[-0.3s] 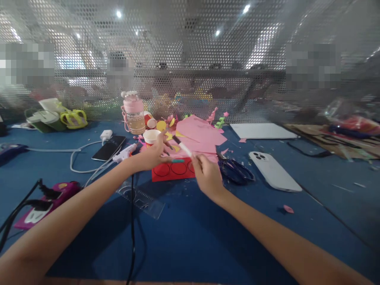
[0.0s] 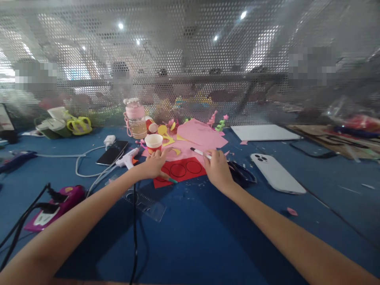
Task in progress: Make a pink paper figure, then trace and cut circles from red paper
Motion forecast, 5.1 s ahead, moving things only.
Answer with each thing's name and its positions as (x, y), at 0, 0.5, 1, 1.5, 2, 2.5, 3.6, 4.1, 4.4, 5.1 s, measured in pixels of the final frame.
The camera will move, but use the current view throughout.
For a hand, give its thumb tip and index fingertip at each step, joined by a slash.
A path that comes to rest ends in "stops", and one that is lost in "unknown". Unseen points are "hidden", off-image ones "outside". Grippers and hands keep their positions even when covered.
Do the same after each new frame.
red paper strip with traced circles: (179, 171) (186, 152) (192, 151) (193, 147) (176, 145) (170, 127) (177, 114) (184, 120) (186, 126) (187, 127)
blue-handled scissors: (239, 171) (239, 171) (239, 171) (239, 171) (227, 163) (225, 158) (219, 165) stops
left hand: (169, 179)/(172, 150) (176, 160)/(173, 143) (178, 157)/(173, 149) (182, 162)/(175, 147) (171, 157)/(160, 135) (163, 143)/(157, 130) (166, 135)/(155, 113) (171, 140)/(160, 115) (174, 146)/(166, 120) (173, 146)/(166, 122)
right hand: (205, 155)/(206, 153) (200, 151)/(190, 151) (193, 156)/(190, 157) (194, 154)/(187, 158) (225, 167)/(237, 161) (224, 164)/(225, 167) (207, 161)/(202, 172) (206, 160)/(208, 175) stops

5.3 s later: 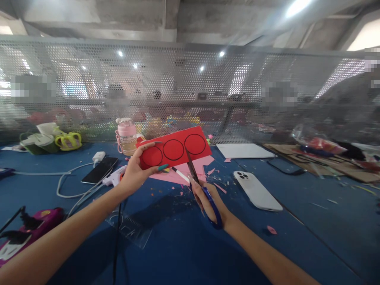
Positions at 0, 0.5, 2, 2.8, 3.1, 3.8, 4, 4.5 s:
red paper strip with traced circles: (173, 150) (174, 150) (181, 158) (177, 156) (177, 157) (183, 167) (170, 162) (163, 145)
blue-handled scissors: (199, 187) (200, 185) (203, 186) (200, 184) (200, 184) (203, 184) (203, 182) (194, 194)
left hand: (161, 168)/(156, 144) (162, 168)/(155, 145) (167, 175)/(163, 152) (160, 168)/(162, 148) (161, 171)/(163, 148) (167, 180)/(170, 157) (165, 175)/(166, 151) (162, 164)/(149, 133)
right hand: (191, 180)/(196, 195) (192, 180)/(198, 196) (194, 178)/(199, 195) (195, 177)/(195, 196) (194, 176)/(195, 194) (193, 178)/(201, 196) (193, 174)/(200, 193) (183, 187)/(188, 204)

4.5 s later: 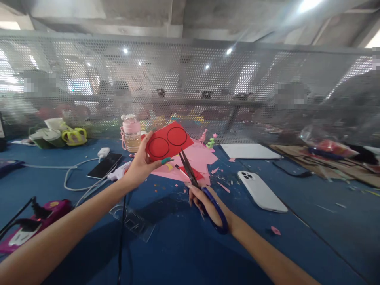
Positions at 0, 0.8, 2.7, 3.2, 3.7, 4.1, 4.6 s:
red paper strip with traced circles: (168, 142) (177, 149) (186, 161) (189, 166) (172, 159) (170, 157) (175, 161)
blue-handled scissors: (198, 190) (198, 190) (199, 188) (200, 187) (203, 182) (200, 187) (199, 186)
left hand: (167, 161)/(155, 129) (173, 169)/(164, 134) (178, 182)/(174, 145) (179, 187)/(176, 147) (177, 175)/(168, 139) (176, 171)/(168, 138) (179, 177)/(173, 142)
right hand: (188, 183)/(191, 201) (187, 182)/(193, 200) (192, 181)/(196, 198) (193, 179)/(194, 194) (198, 174)/(198, 194) (194, 182)/(194, 199) (194, 182)/(193, 200)

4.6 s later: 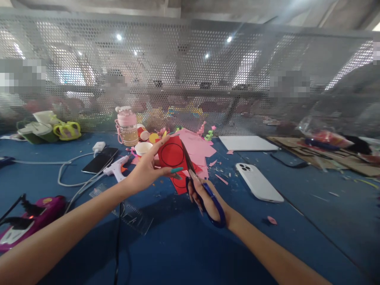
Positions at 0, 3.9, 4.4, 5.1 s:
left hand: (176, 170)/(170, 134) (173, 176)/(175, 138) (172, 176)/(175, 139) (176, 165)/(172, 146)

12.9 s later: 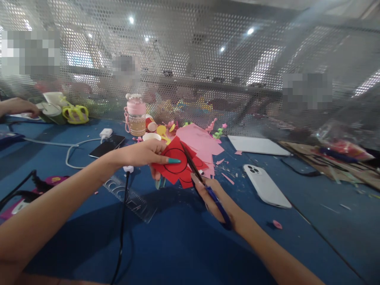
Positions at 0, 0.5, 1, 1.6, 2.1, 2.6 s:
red paper strip with traced circles: (175, 161) (176, 162) (175, 163) (185, 154) (181, 148) (181, 147)
left hand: (176, 163)/(168, 168) (180, 166)/(176, 175) (179, 167)/(174, 176) (184, 157)/(185, 154) (179, 147)/(173, 143) (182, 149)/(174, 134)

